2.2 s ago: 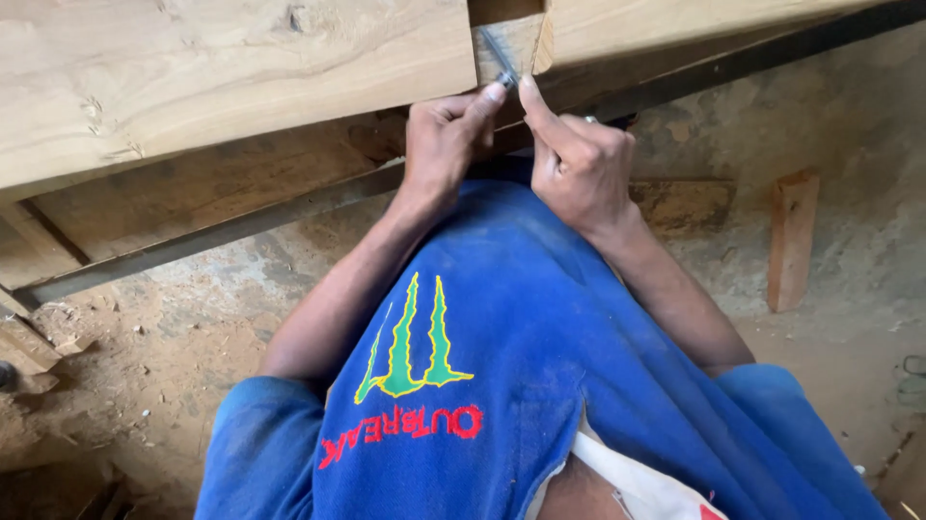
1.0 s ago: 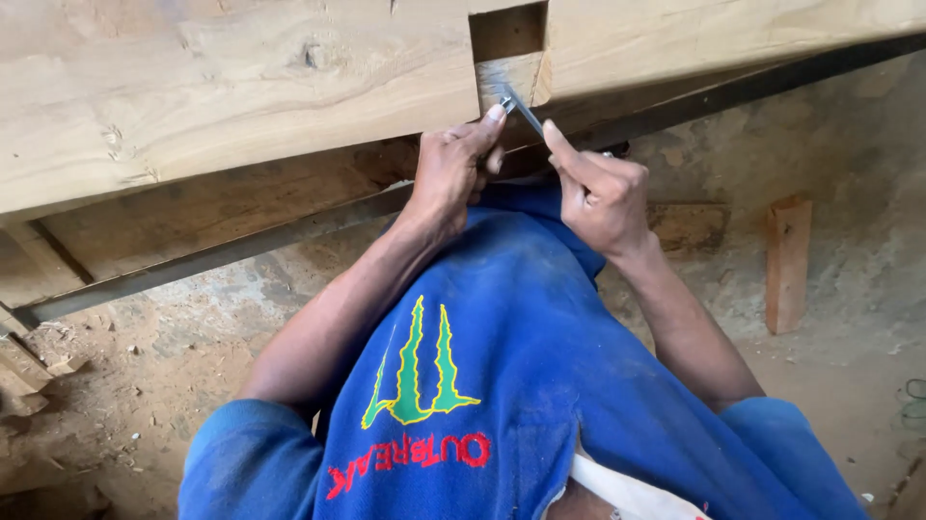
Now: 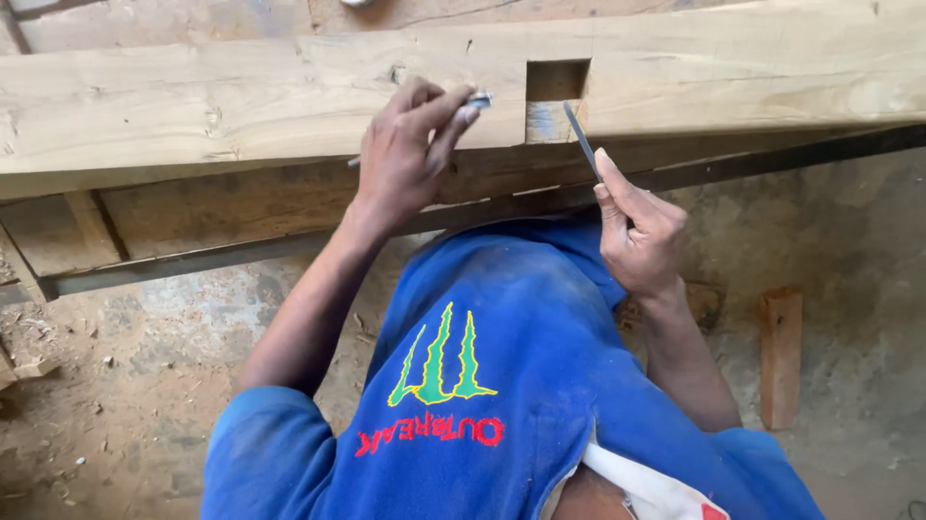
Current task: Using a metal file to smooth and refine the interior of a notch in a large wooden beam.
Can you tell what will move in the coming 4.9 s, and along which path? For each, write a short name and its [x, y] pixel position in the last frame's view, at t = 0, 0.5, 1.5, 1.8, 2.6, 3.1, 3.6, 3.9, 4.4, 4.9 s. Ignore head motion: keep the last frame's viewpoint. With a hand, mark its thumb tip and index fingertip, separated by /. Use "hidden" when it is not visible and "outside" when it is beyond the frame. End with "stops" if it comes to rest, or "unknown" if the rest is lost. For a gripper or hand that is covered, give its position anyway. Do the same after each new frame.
thin metal file: [582, 139] [543, 124] [472, 146] [470, 138] [481, 148] [466, 128] [457, 125] [453, 123] [486, 148] [505, 107]
metal drill bit: [472, 103] [473, 160] [474, 164] [475, 157] stops
left hand: [476, 115]/[473, 88] [464, 167]/[459, 152] [462, 168]/[479, 180] [462, 168]/[477, 180] [459, 163]/[470, 184] [461, 163]/[468, 187] [464, 168]/[475, 164] [468, 168]/[469, 156] [466, 169]/[464, 151] [462, 171]/[471, 158]
right hand: [598, 183]/[603, 151] [570, 168]/[566, 132] [531, 176]/[488, 149] [531, 175]/[488, 148] [531, 178]/[492, 147] [523, 171]/[486, 139] [519, 171]/[480, 138] [515, 166]/[477, 135] [535, 185]/[500, 155] [540, 162]/[517, 129]

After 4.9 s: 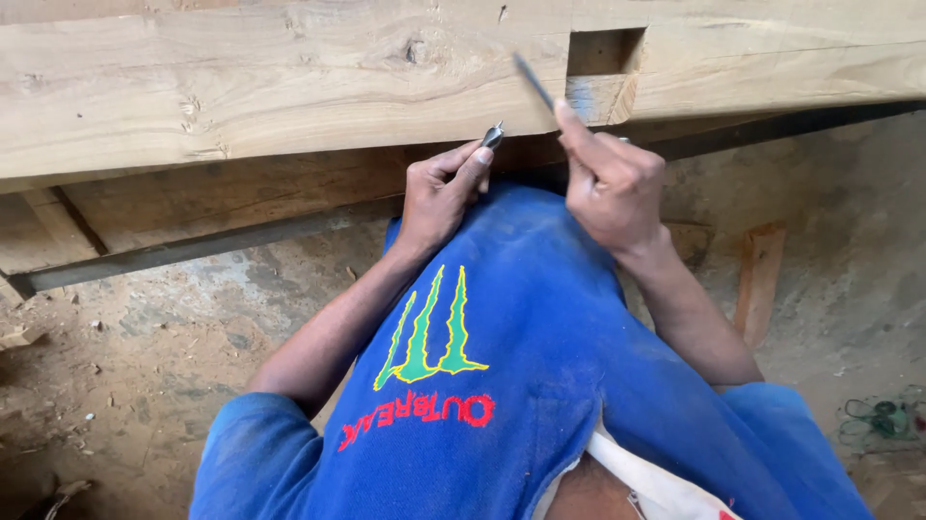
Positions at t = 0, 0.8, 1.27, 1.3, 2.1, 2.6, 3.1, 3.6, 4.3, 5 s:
thin metal file: [537, 85] [512, 141] [486, 103] [482, 100] [506, 119] [497, 118] [503, 78] [521, 119] [492, 79] [521, 95]
left hand: [483, 155]/[491, 139] [479, 148]/[503, 156] [477, 140]/[499, 151] [478, 140]/[499, 152] [476, 138]/[495, 146] [475, 140]/[488, 134] [479, 138]/[499, 149] stops
right hand: [570, 149]/[549, 113] [562, 176]/[533, 151] [551, 158]/[514, 124] [548, 154]/[510, 118] [558, 171]/[524, 134] [551, 165]/[517, 127] [557, 143]/[530, 108] [564, 160]/[549, 129] [556, 137]/[521, 99] [568, 140]/[549, 107]

